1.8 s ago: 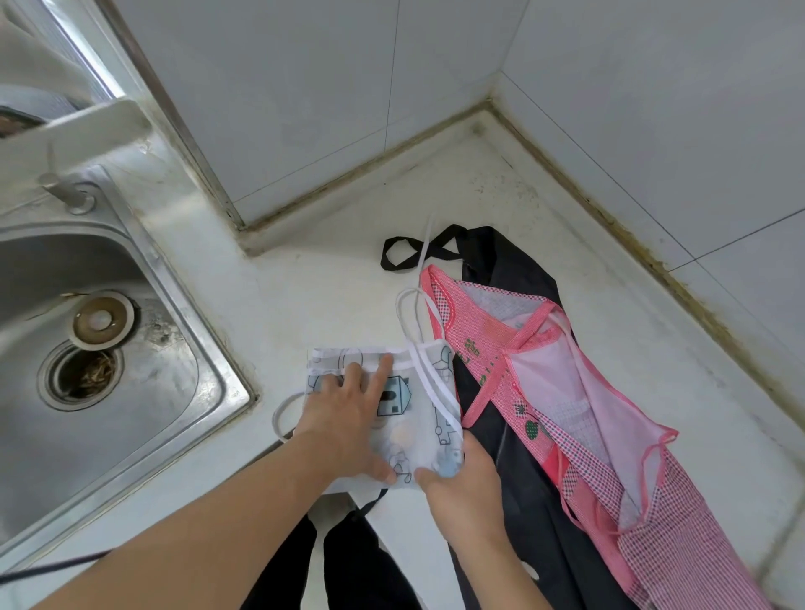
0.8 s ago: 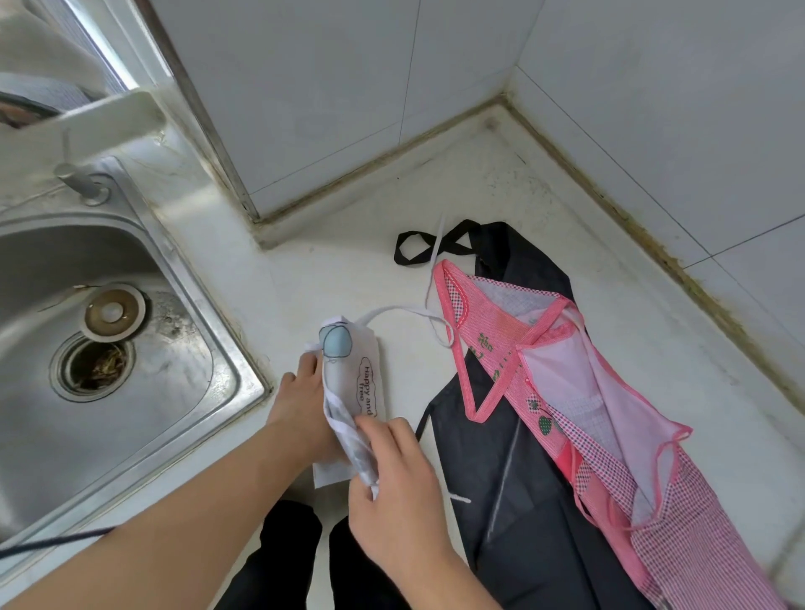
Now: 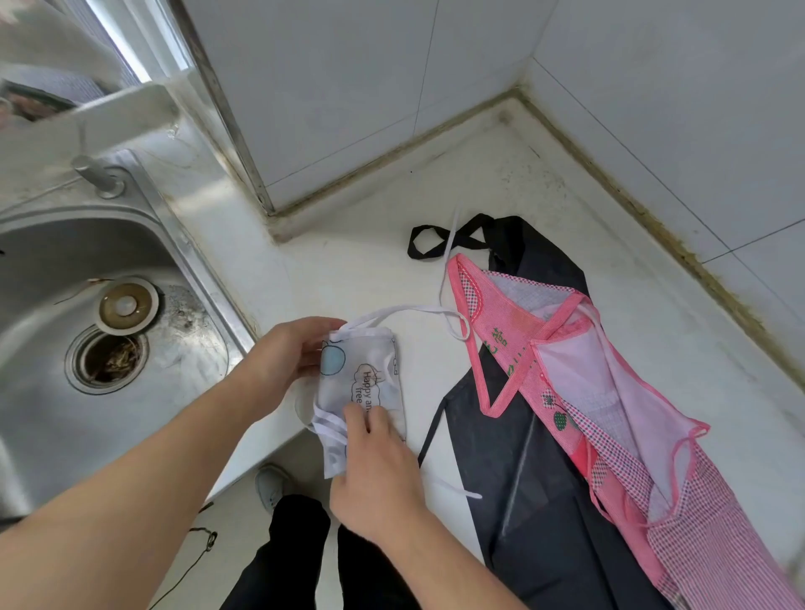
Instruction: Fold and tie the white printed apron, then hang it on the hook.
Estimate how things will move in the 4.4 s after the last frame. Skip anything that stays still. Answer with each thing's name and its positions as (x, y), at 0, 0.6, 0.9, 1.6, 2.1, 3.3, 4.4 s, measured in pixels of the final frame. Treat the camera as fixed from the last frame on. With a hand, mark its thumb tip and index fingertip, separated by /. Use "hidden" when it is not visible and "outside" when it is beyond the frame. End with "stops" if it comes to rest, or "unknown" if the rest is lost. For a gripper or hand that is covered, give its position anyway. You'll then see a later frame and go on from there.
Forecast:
white printed apron: (360, 397) (366, 396) (366, 400) (361, 397) (362, 401) (361, 401) (366, 441)
left hand: (328, 335)/(350, 331) (345, 349)/(357, 327) (372, 389)/(369, 359) (393, 437)/(366, 373) (350, 366)/(358, 355) (340, 392)/(347, 395) (366, 435)/(377, 432)
right hand: (344, 471)/(343, 413) (320, 469)/(346, 408) (342, 483)/(342, 445) (389, 256)/(379, 232) (373, 423)/(364, 445) (347, 435)/(350, 453) (396, 471)/(387, 443)

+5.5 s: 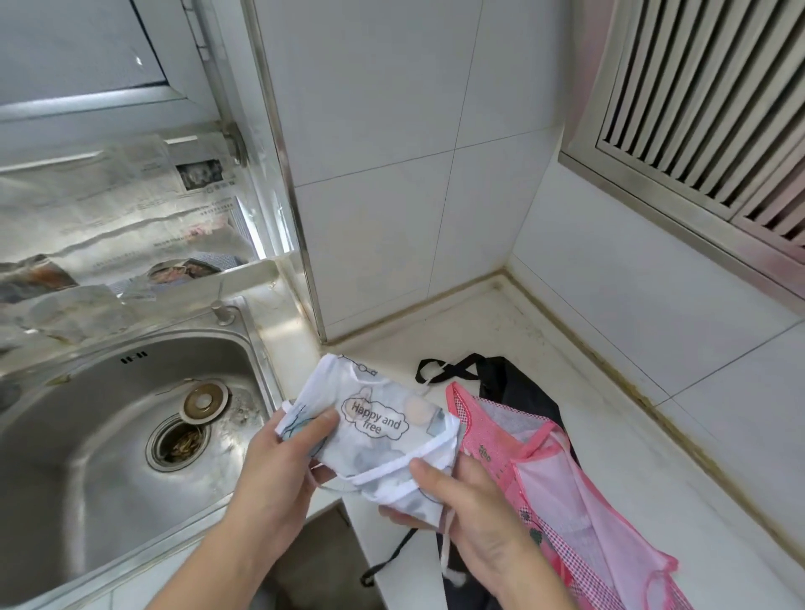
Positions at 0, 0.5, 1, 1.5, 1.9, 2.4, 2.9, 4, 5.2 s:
white printed apron: (372, 434) (393, 449) (401, 457) (398, 504) (392, 503) (395, 500) (397, 485) (379, 530) (397, 466)
left hand: (336, 422)/(338, 407) (359, 443)/(358, 425) (349, 454)/(366, 429) (330, 459)/(351, 451) (409, 510)/(403, 420) (385, 523)/(377, 495) (395, 504)/(377, 467) (398, 402)/(376, 441) (394, 465)/(396, 460)
right hand: (406, 461)/(396, 443) (443, 467)/(430, 443) (453, 470)/(440, 450) (464, 504)/(455, 499) (456, 495)/(441, 509) (458, 536)/(455, 538) (434, 494)/(427, 481) (427, 516)/(440, 520) (436, 474)/(437, 470)

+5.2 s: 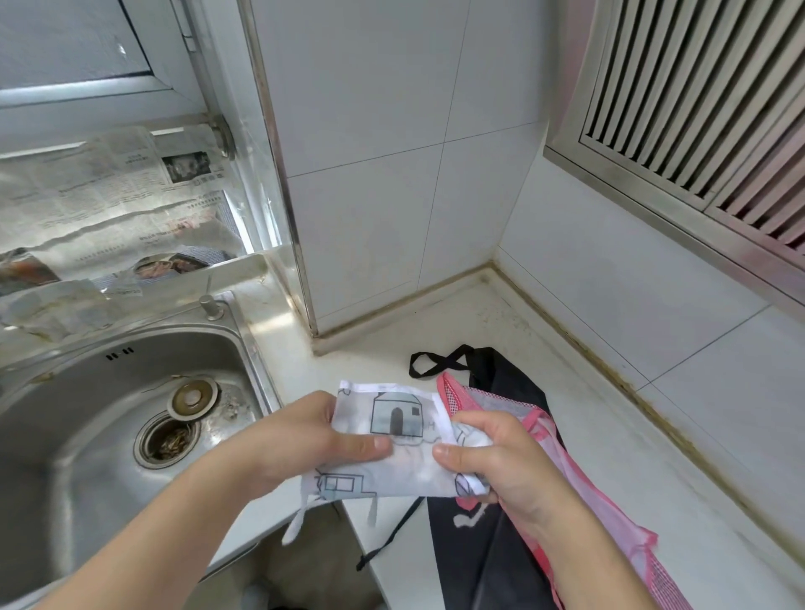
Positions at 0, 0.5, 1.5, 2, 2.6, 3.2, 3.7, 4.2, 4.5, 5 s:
white printed apron: (394, 447) (408, 438) (380, 466) (383, 412) (408, 419) (401, 431) (403, 443) (400, 447) (396, 439) (404, 449)
left hand: (392, 444)/(393, 441) (399, 417)/(394, 378) (397, 475)/(385, 466) (413, 410)/(414, 399) (410, 432)/(420, 402) (404, 468)/(408, 432) (399, 491)/(408, 435) (394, 513)/(397, 450) (380, 441)/(373, 396) (341, 385)/(351, 397)
right hand: (431, 454)/(432, 450) (434, 447)/(446, 449) (438, 432)/(430, 368) (413, 427)/(425, 397) (416, 443)/(406, 419) (425, 441)/(399, 422) (400, 467)/(401, 443) (409, 475)/(402, 452) (403, 475)/(404, 450) (424, 479)/(412, 461)

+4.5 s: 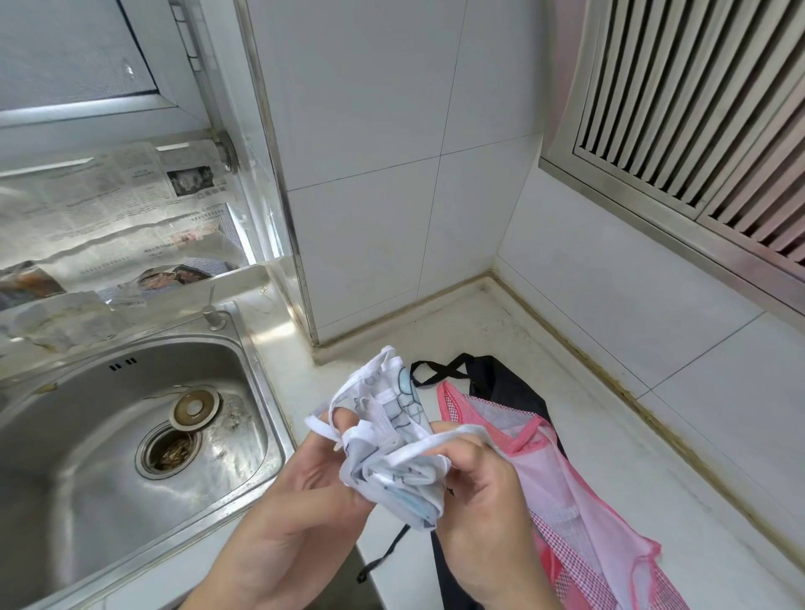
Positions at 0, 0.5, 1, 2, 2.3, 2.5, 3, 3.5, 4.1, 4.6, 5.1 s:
white printed apron: (392, 447) (401, 457) (415, 439) (420, 451) (417, 474) (427, 504) (412, 456) (385, 434) (368, 432) (417, 509) (408, 494)
left hand: (376, 448)/(370, 404) (339, 393)/(348, 405) (429, 519)/(437, 470) (439, 476)/(442, 429) (426, 488)/(437, 435) (430, 509)/(431, 444) (419, 474)/(420, 424) (395, 416)/(394, 405) (377, 439)/(383, 405) (424, 520)/(435, 437) (416, 489)/(415, 436)
right hand: (400, 482)/(400, 457) (421, 487)/(408, 468) (418, 474)/(424, 455) (431, 479)/(427, 433) (436, 486)/(436, 468) (476, 430)/(452, 399) (430, 443)/(424, 465) (414, 487)/(406, 514) (415, 512)/(398, 534) (406, 444)/(397, 437) (433, 391)/(431, 402)

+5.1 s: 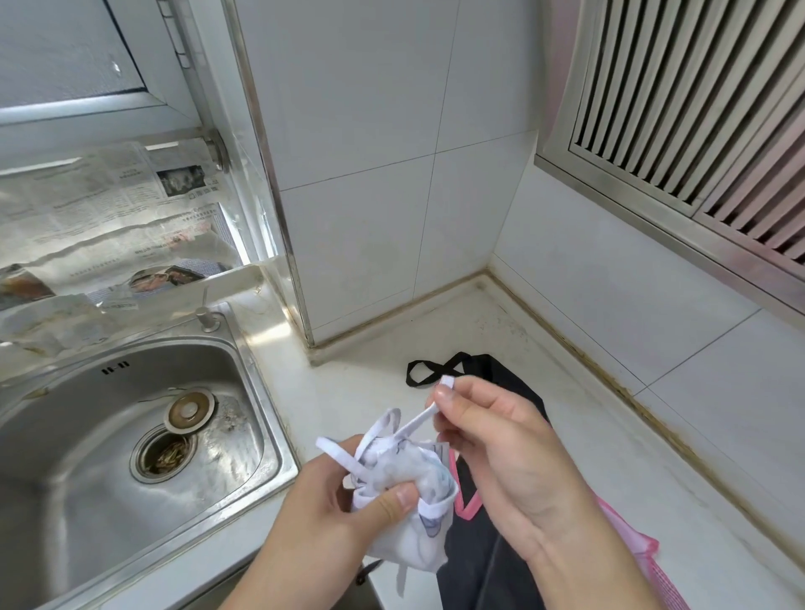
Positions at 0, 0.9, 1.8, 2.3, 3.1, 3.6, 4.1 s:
white printed apron: (405, 501) (395, 456) (398, 450) (408, 555) (388, 470) (383, 457) (378, 444)
left hand: (413, 495)/(412, 441) (391, 445)/(420, 438) (388, 428)/(417, 429) (404, 590)/(445, 480) (390, 452)/(397, 479) unknown
right hand: (430, 396)/(428, 407) (404, 507)/(418, 536) (420, 501)/(434, 530) (435, 459)/(426, 485) (382, 516)/(362, 509) unknown

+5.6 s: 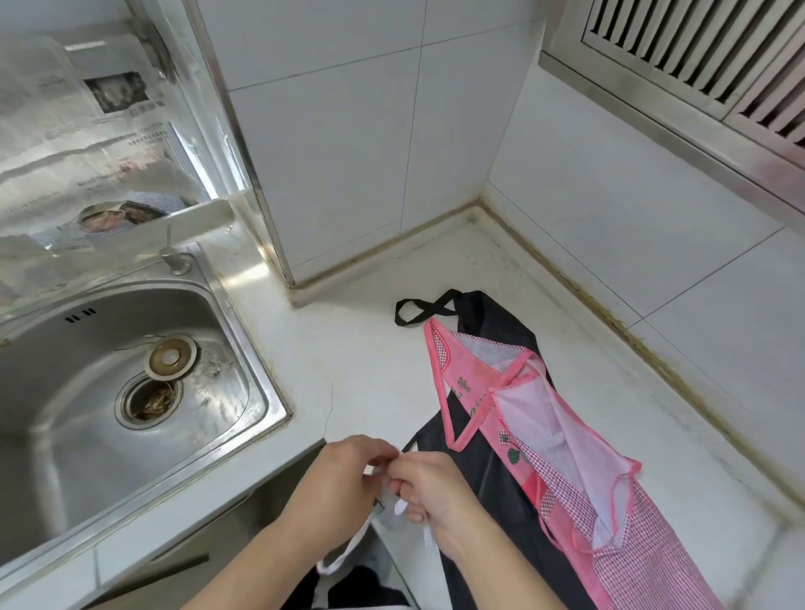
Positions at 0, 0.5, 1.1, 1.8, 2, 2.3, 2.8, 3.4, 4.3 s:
white printed apron: (384, 497) (387, 495) (377, 493) (368, 477) (373, 472) (374, 466) (370, 462) (365, 480) (382, 453)
left hand: (376, 470)/(406, 466) (388, 474)/(384, 489) (384, 449)/(391, 468) (364, 458)/(359, 460) (362, 449)/(360, 458) (356, 435)/(357, 455) (360, 431)/(370, 441) (357, 441)/(367, 443) (329, 440)/(337, 457)
right hand: (393, 480)/(390, 485) (396, 461)/(395, 473) (382, 476)/(376, 486) (354, 433)/(354, 455) (355, 418)/(354, 443) (379, 423)/(362, 424) (367, 450)/(379, 452) (364, 465)/(381, 463) (418, 453)/(426, 465)

